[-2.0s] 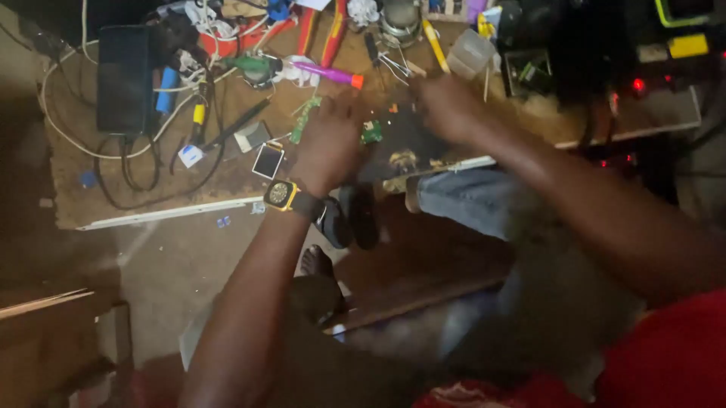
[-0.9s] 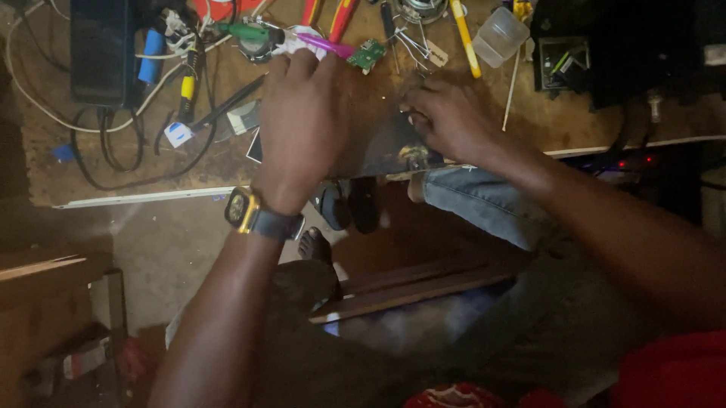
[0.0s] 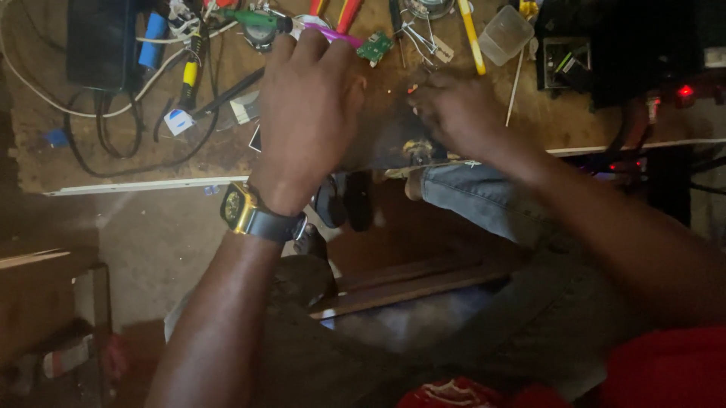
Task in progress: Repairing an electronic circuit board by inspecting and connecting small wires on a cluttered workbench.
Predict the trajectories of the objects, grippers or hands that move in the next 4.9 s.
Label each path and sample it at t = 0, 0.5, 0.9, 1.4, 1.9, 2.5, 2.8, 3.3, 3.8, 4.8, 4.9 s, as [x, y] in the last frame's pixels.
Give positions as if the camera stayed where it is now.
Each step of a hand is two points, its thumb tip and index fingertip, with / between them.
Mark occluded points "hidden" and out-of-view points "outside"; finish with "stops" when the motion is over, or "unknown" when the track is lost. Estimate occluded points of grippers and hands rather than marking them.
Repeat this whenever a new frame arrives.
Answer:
tiny white electronic component: hidden hidden hidden hidden [404, 93] [405, 110] [400, 106] [400, 122] [407, 130] [398, 127] [397, 127]
left hand: [353, 78]/[345, 60] [381, 111]/[369, 94] [377, 139]/[385, 134] [380, 133]/[389, 122] [382, 122]/[388, 108] [407, 139]/[398, 109] [400, 139]/[398, 112] [391, 135]/[408, 125] [394, 139]/[411, 129] [393, 141]/[407, 136] [392, 139]/[404, 139]
right hand: [430, 112]/[408, 100] [418, 100]/[408, 96] [416, 104]/[416, 108] [415, 103]/[416, 106] [407, 89]/[408, 97] [411, 104]/[411, 114] [407, 105]/[407, 106] [412, 122]/[412, 119] [415, 132]/[419, 125] [405, 137]/[406, 136] [404, 141]/[400, 135]

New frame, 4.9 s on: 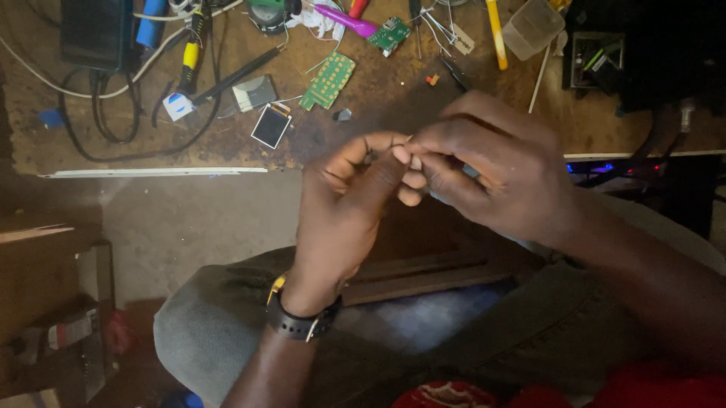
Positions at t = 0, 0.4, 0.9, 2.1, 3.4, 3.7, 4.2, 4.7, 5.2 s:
tiny white electronic component: [410, 138] [410, 143] hidden [394, 123] [402, 120] stops
left hand: [403, 149]/[417, 148] [402, 148]/[421, 149] [356, 133]/[372, 134] [439, 239]/[432, 235] [440, 233]/[433, 226] stops
right hand: [417, 152]/[412, 145] [419, 148]/[414, 139] [410, 131]/[430, 132] [432, 96]/[427, 91] [432, 129]/[416, 119] [413, 116]/[413, 119] [412, 127]/[409, 115] [407, 125]/[407, 115] [414, 117]/[412, 119]

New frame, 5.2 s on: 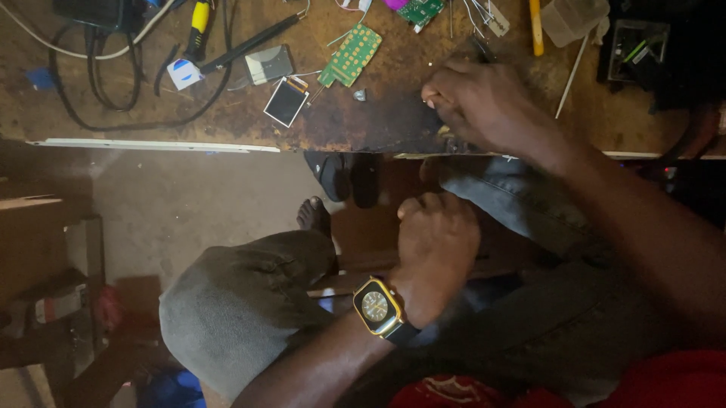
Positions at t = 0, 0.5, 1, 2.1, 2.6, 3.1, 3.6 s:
left hand: [457, 228]/[453, 215] [460, 224]/[454, 216] [458, 227]/[454, 212] [433, 176]/[436, 161] [467, 221]/[454, 195] [333, 165]/[328, 150] [202, 137]/[215, 134]
right hand: [439, 99]/[436, 101] [440, 105]/[439, 102] [435, 95]/[429, 89] [472, 81]/[473, 45] [418, 74]/[410, 37] outside outside

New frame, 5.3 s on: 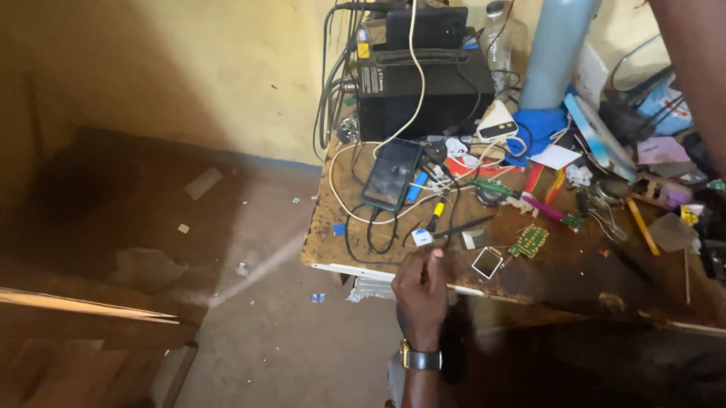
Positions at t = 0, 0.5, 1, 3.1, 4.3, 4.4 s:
left hand: [434, 254]/[433, 274] [421, 251]/[423, 267] [424, 256]/[426, 269] [376, 252]/[385, 253] [410, 254]/[401, 282] [424, 258]/[424, 255]

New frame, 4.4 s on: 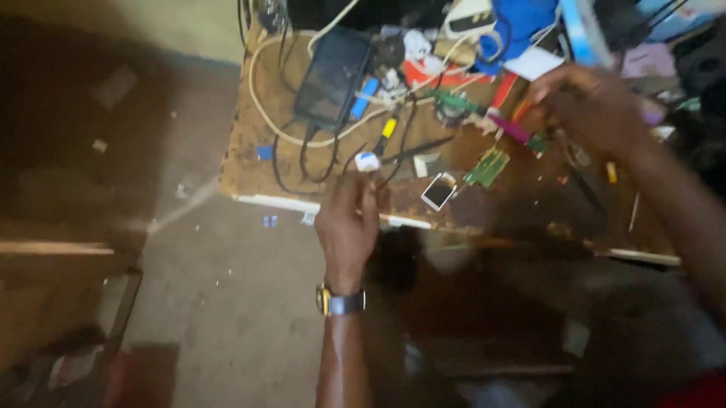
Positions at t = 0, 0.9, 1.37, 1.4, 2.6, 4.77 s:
black cable with stripped wire ends: [304, 193] [304, 193] [304, 193] [304, 193] [345, 174] [452, 193]
long thin black tool: [420, 148] [420, 138] [420, 133] [422, 133] [447, 120] [439, 126]
left hand: [366, 185]/[368, 181] [367, 184]/[372, 182] [367, 184]/[370, 181] [366, 184]/[369, 181] [306, 182]/[308, 174] [265, 203]/[266, 185]
right hand: [543, 92]/[537, 97] [422, 162]/[414, 146] [436, 148]/[437, 130] [438, 149]/[439, 131] [427, 140]/[415, 131] unknown

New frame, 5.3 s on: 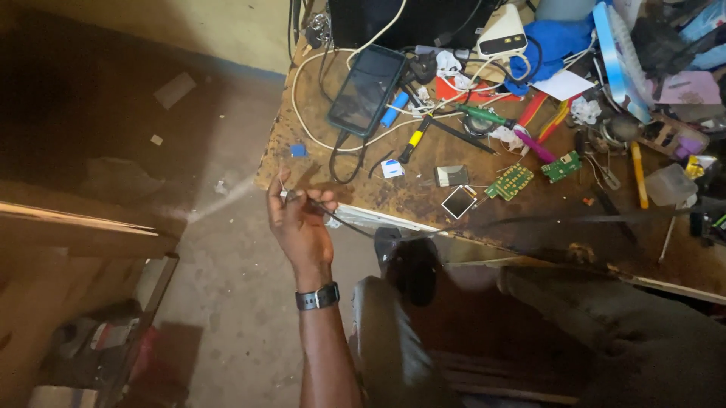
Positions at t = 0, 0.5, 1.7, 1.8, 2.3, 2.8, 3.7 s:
black cable with stripped wire ends: [459, 228] [443, 282] [475, 255] [471, 269] [441, 274] [438, 283] [446, 251]
left hand: [301, 190]/[285, 178] [337, 188]/[334, 189] [410, 206]/[420, 207] [425, 214]/[433, 215] [390, 204]/[401, 212] [408, 217]/[402, 217] [269, 201]/[274, 203]

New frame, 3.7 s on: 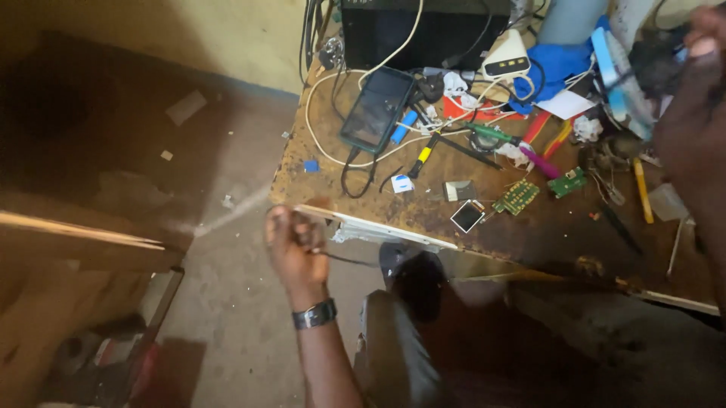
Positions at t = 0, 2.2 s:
black cable with stripped wire ends: [454, 261] [360, 145]
left hand: [282, 211]/[287, 213] [311, 191]/[323, 195]

